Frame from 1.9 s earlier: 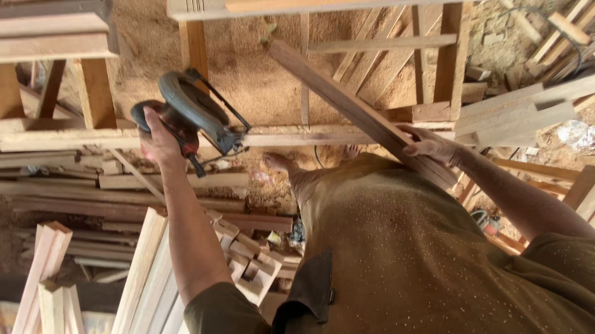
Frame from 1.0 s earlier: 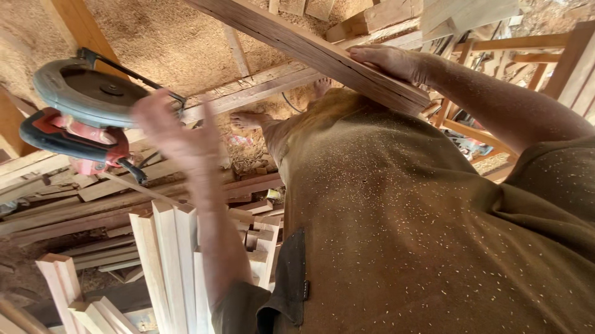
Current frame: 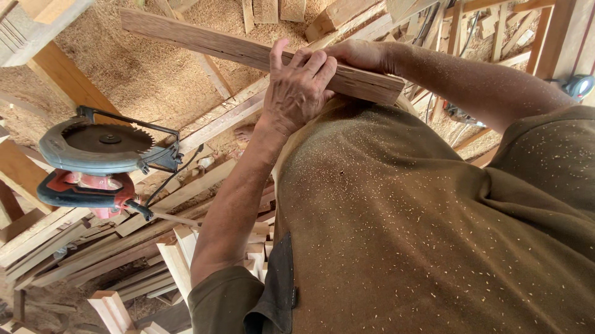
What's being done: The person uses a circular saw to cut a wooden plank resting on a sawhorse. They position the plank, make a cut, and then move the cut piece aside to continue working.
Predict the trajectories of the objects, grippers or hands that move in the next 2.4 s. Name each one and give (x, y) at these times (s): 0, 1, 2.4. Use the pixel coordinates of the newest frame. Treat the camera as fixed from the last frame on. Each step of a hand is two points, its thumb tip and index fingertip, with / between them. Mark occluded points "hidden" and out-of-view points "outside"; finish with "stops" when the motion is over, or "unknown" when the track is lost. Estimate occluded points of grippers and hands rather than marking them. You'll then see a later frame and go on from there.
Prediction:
left hand: (333, 87)/(333, 58) (312, 100)/(293, 74) (333, 93)/(318, 60)
right hand: (323, 52)/(318, 68) (332, 67)/(316, 55) (352, 81)/(318, 59)

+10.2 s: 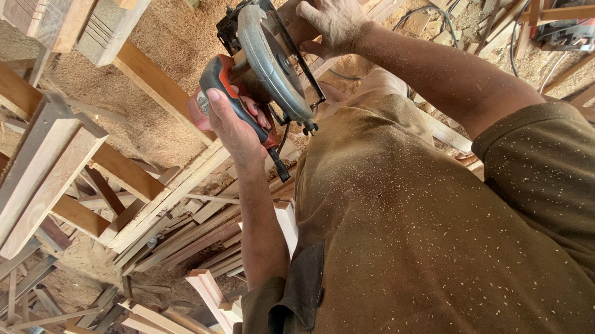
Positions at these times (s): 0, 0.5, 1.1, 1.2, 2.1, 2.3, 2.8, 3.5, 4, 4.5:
grey and red circular saw: (255, 79) (251, 72) (261, 83) (274, 101) (251, 65) (251, 52) (283, 81) (449, 21) outside outside
reddish-brown wooden plank: (303, 22) (305, 22) (304, 17) (307, 21) (313, 27) (315, 21) outside outside outside outside
left hand: (209, 95)/(238, 89) (201, 80)/(230, 80) (215, 95)/(238, 89) (230, 119)/(253, 109) (195, 68)/(226, 73) (195, 51)/(225, 60) (225, 92)/(246, 87) (410, 32)/(401, 26) outside outside
right hand: (304, 46)/(304, 13) (308, 50)/(307, 18) (308, 46)/(308, 9) (310, 47)/(310, 12) (318, 51)/(318, 19) (325, 40)/(325, 12) (329, 21)/outside outside outside outside

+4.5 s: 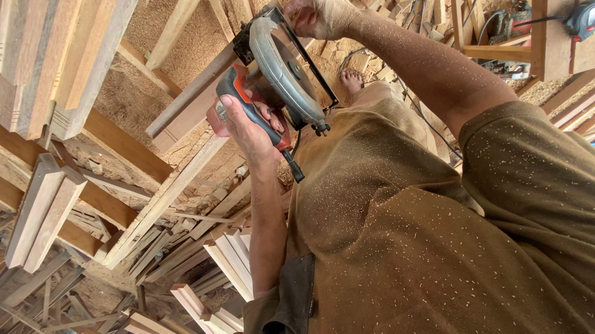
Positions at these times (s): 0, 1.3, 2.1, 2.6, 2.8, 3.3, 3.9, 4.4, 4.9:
grey and red circular saw: (266, 85) (266, 69) (261, 52) (259, 40) (257, 36) (252, 16) (247, 7) (273, 66) (250, 43)
reddish-brown wooden plank: (234, 72) (233, 67) (201, 96) (191, 102) (188, 103) (185, 102) (184, 106) (217, 78) (184, 103)
left hand: (220, 101)/(251, 95) (224, 86)/(252, 83) (213, 66)/(243, 67) (209, 51)/(240, 57) (207, 47)/(239, 53) (195, 25)/(231, 36) (186, 18)/(222, 27) (225, 80)/(253, 81) (195, 53)/(230, 56)
right hand: (292, 33)/(279, 11) (297, 24)/(297, 20) (299, 20)/(294, 6) (300, 15)/(296, 6) (300, 13)/(297, 6) (301, 6)/(299, 0) outside (300, 13)/outside (297, 19)/outside

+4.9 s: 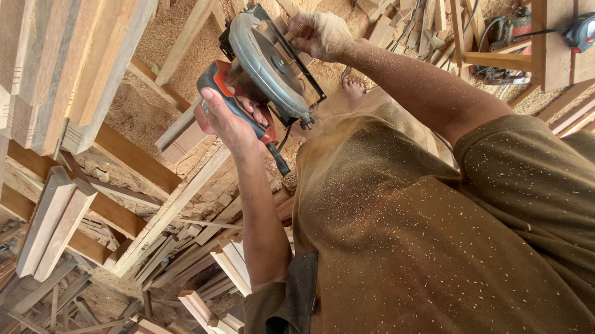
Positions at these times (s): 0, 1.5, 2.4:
grey and red circular saw: (251, 79) (230, 75) (184, 190)
reddish-brown wooden plank: (189, 128) (179, 138) (223, 81)
left hand: (201, 92)/(232, 90) (173, 81)/(208, 81) (137, 230)/(154, 199)
right hand: (295, 47)/(293, 29) (290, 47)/(291, 31) (285, 21)/(277, 9)

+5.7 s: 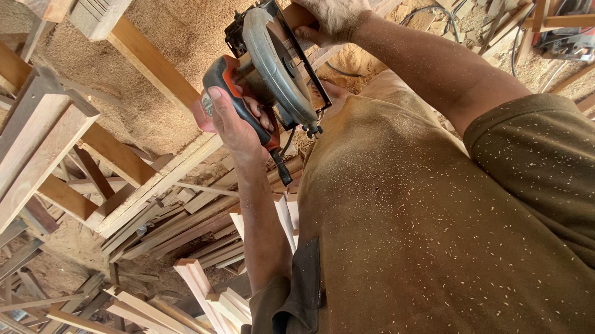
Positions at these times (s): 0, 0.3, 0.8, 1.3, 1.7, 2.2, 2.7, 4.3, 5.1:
grey and red circular saw: (260, 79) (260, 79) (259, 78) (256, 78) (256, 77) (257, 76) (256, 72) (366, 34) outside
reddish-brown wooden plank: (299, 17) (299, 18) (300, 20) (301, 25) (304, 29) (306, 34) (310, 38) hidden hidden
left hand: (212, 94)/(240, 85) (209, 93)/(239, 86) (210, 92)/(239, 86) (207, 92)/(236, 87) (206, 91)/(235, 90) (205, 90)/(234, 89) (203, 83)/(233, 83) (312, 53)/(337, 54) outside
right hand: (297, 35)/(290, 1) (297, 37)/(291, 4) (299, 38)/(296, 4) (303, 40)/(297, 9) (304, 45)/(300, 12) (307, 50)/(303, 18) (306, 55)/(305, 24) unknown

